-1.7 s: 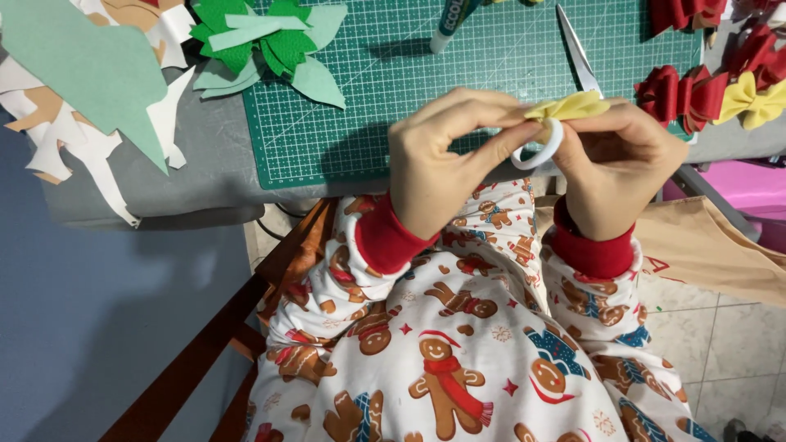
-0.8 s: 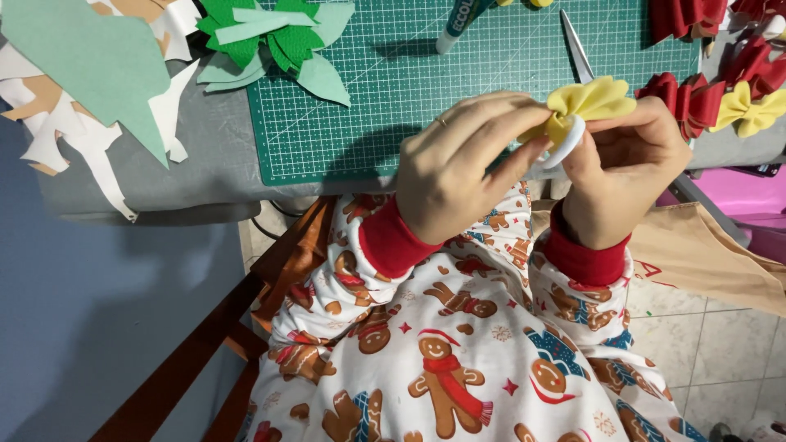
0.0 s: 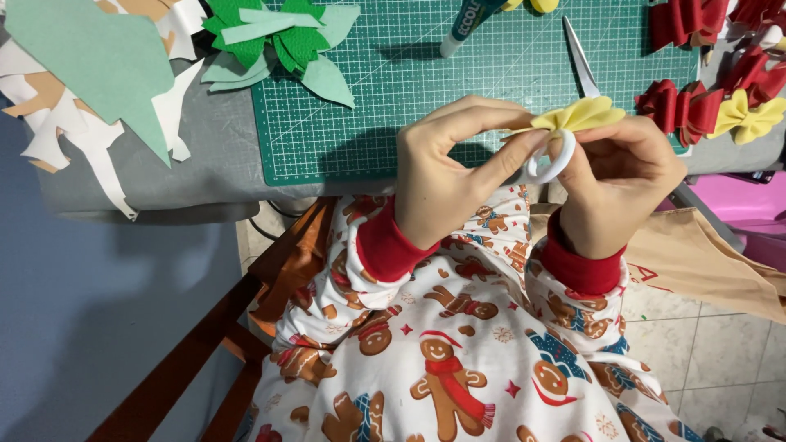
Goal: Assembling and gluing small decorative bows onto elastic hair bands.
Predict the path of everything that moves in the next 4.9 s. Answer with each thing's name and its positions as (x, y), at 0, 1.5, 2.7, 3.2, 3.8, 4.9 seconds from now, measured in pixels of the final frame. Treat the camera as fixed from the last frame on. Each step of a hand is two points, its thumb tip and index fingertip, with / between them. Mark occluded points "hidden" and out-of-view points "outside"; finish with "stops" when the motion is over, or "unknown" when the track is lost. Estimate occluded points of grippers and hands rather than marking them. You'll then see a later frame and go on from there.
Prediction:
yellow felt bow with white elastic band: (560, 129) (555, 138) (551, 128) (556, 114) (547, 110) (542, 126)
left hand: (536, 134)/(529, 121) (531, 157)/(531, 141) (531, 165)/(529, 143) (516, 187)/(535, 137) (528, 142)/(513, 130) (525, 155)/(540, 132)
right hand: (562, 139)/(583, 139) (546, 141)/(589, 132) (550, 143)/(569, 139) (546, 150)/(574, 126) (555, 124)/(580, 122) (561, 131)/(581, 133)

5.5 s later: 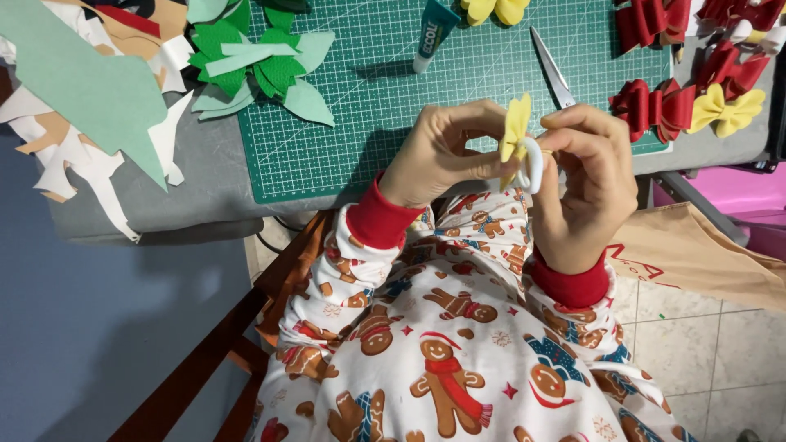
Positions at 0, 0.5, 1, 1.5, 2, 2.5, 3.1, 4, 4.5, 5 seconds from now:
yellow felt bow with white elastic band: (518, 144) (516, 147) (513, 149) (514, 151) (526, 167) (525, 166) (514, 154) (502, 134) (495, 136) (500, 140)
purple-handled scissors: (562, 95) (562, 95) (562, 95) (562, 95) (562, 95) (562, 95) (562, 95) (562, 95) (573, 115) (612, 234)
left hand: (511, 167)/(521, 140) (512, 168)/(521, 131) (509, 174)/(516, 152) (511, 170)/(519, 138) (514, 184)/(524, 157) (515, 182)/(523, 158) (515, 179)/(528, 144) (505, 156)/(513, 127) (494, 157)/(505, 134) (498, 164)/(513, 138)
right hand: (537, 143)/(545, 139) (538, 153)/(547, 145) (538, 154)/(542, 147) (555, 156)/(550, 151) (536, 170)/(550, 153) (533, 176)/(552, 158) (553, 168)/(547, 149) (486, 193)/(495, 172) (580, 160)/(601, 126) (568, 223)/(617, 202)

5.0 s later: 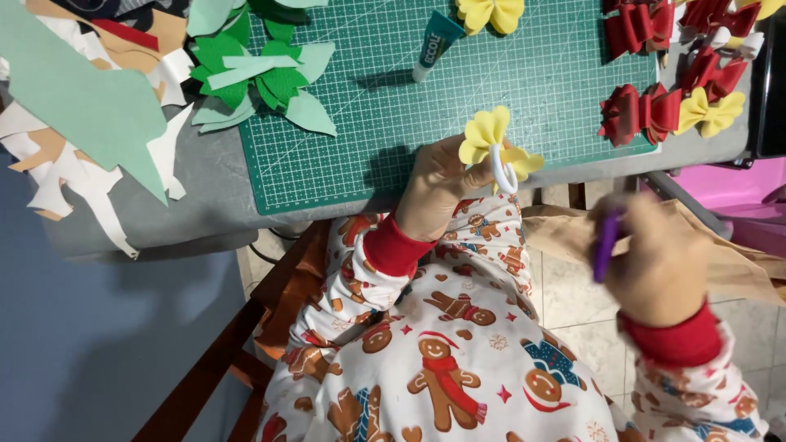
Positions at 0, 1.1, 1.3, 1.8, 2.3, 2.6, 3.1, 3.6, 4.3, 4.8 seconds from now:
yellow felt bow with white elastic band: (496, 147) (505, 145) (507, 141) (513, 146) (513, 142) (514, 146) (536, 159) (544, 166) (545, 160) (534, 147)
purple-handled scissors: (607, 239) (618, 167) (609, 167) (638, 147) (635, 137) (577, 233) (549, 221) (554, 207) (556, 200) (563, 180)
left hand: (494, 171)/(509, 145) (507, 169)/(510, 152) (495, 172)/(517, 138) (506, 163)/(516, 141) (506, 160)/(513, 143) (504, 164)/(513, 137) (524, 178)/(534, 149) (533, 180)/(543, 155) (538, 171)/(544, 150) (528, 159)/(539, 143)
right hand: (563, 228)/(610, 208) (521, 155)/(568, 166) (522, 149)/(570, 161) (533, 152)/(593, 167) (546, 150)/(594, 149) (522, 273)/(556, 237) (507, 274)/(534, 240) (510, 264)/(531, 235) (508, 253)/(535, 239) (526, 225)/(548, 222)

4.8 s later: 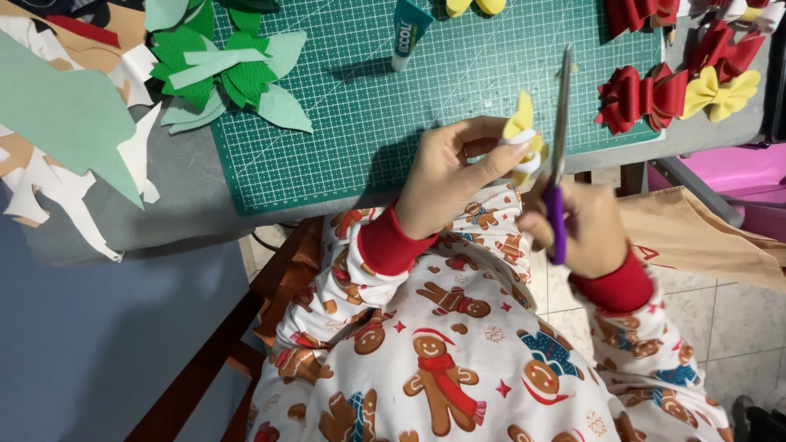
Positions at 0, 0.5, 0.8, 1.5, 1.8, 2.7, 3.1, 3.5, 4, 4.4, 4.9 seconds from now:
yellow felt bow with white elastic band: (524, 139) (494, 148) (497, 155) (497, 174) (494, 166) (474, 154) (424, 185) (438, 218) (449, 243) (454, 252) (460, 259)
purple-handled scissors: (556, 172) (572, 100) (571, 108) stops
teal glue tube: (409, 31) (409, 31) (409, 31) (409, 31) (409, 31) (409, 31) (409, 31) (440, 26) (601, 131) (577, 198) (560, 202)
left hand: (517, 153)/(530, 134) (486, 162)/(502, 135) (494, 177)/(502, 160) (494, 196)/(501, 170) (489, 187)/(502, 156) (477, 175)/(482, 148) (430, 197)/(416, 174) (450, 217)/(440, 217) (442, 230)/(456, 239) (449, 241)/(457, 248) (456, 243)/(461, 259)
right hand: (519, 219)/(543, 215) (586, 150)/(606, 107) (531, 159)/(541, 146) (519, 189)/(534, 175) (515, 181)/(523, 164) (494, 163)/(507, 146) (439, 54)/outside (428, 41)/(433, 29) (640, 101)/(654, 75) (604, 184)/(591, 177) (571, 191)/(564, 180)

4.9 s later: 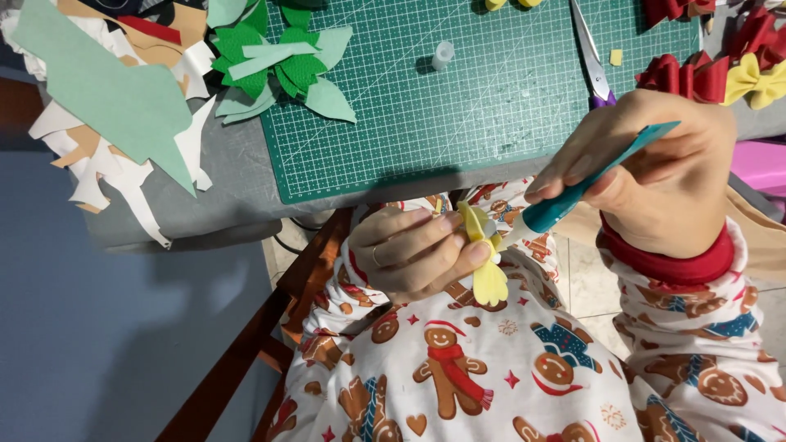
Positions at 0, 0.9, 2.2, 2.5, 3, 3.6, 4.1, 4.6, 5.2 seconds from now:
yellow felt bow with white elastic band: (485, 252) (490, 256) (496, 255) (497, 256) (416, 149) (429, 148) (444, 153) (455, 160) (450, 157)
teal glue tube: (587, 184) (598, 204) (620, 196) (620, 184) (498, 10) (461, 25) (426, 43) stops
left hand: (480, 237)/(486, 250) (486, 248)/(490, 254) (486, 245)/(497, 252) (487, 245)/(501, 253) (426, 157)/(423, 137) (432, 161)/(435, 136) (440, 167)/(449, 152) (458, 175)/(464, 161) (454, 176)/(461, 154)
right hand: (598, 176)/(591, 168) (598, 200)/(594, 188) (618, 195)/(618, 178) (620, 178)/(621, 169) outside/(524, 23) (468, 34)/(463, 17) (494, 140)/(493, 91) (486, 176)/(486, 150) (468, 170)/(486, 147)

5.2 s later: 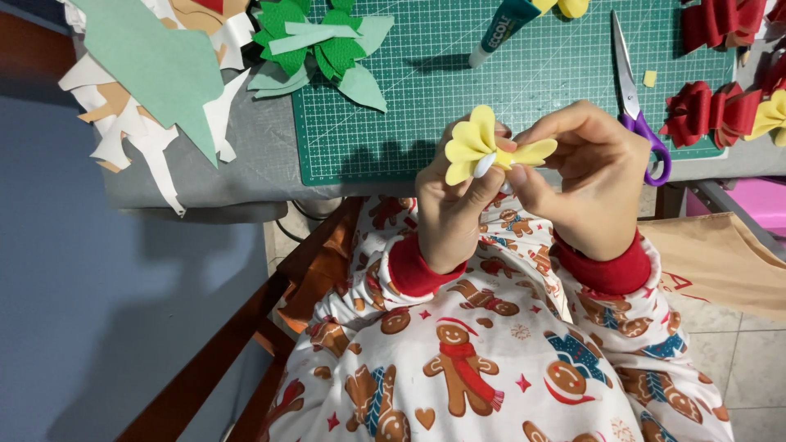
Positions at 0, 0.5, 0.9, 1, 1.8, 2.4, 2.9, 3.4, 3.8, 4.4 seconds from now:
yellow felt bow with white elastic band: (494, 152) (485, 150) (484, 149) (486, 149) (495, 151) (487, 163) (471, 157) (473, 160) stops
left hand: (498, 170)/(504, 151) (484, 171)/(499, 150) (482, 169)/(503, 154) (485, 171)/(504, 152) (494, 174)/(514, 151) (490, 179)/(511, 173) (470, 182)/(491, 170) (471, 185)/(494, 175) (477, 182)/(499, 173) (478, 183)/(501, 174)
right hand: (511, 167)/(531, 145) (499, 167)/(528, 151) (492, 169)/(528, 155) (498, 170)/(531, 156) (512, 166)/(547, 156) (551, 228)/(558, 212) outside outside outside outside

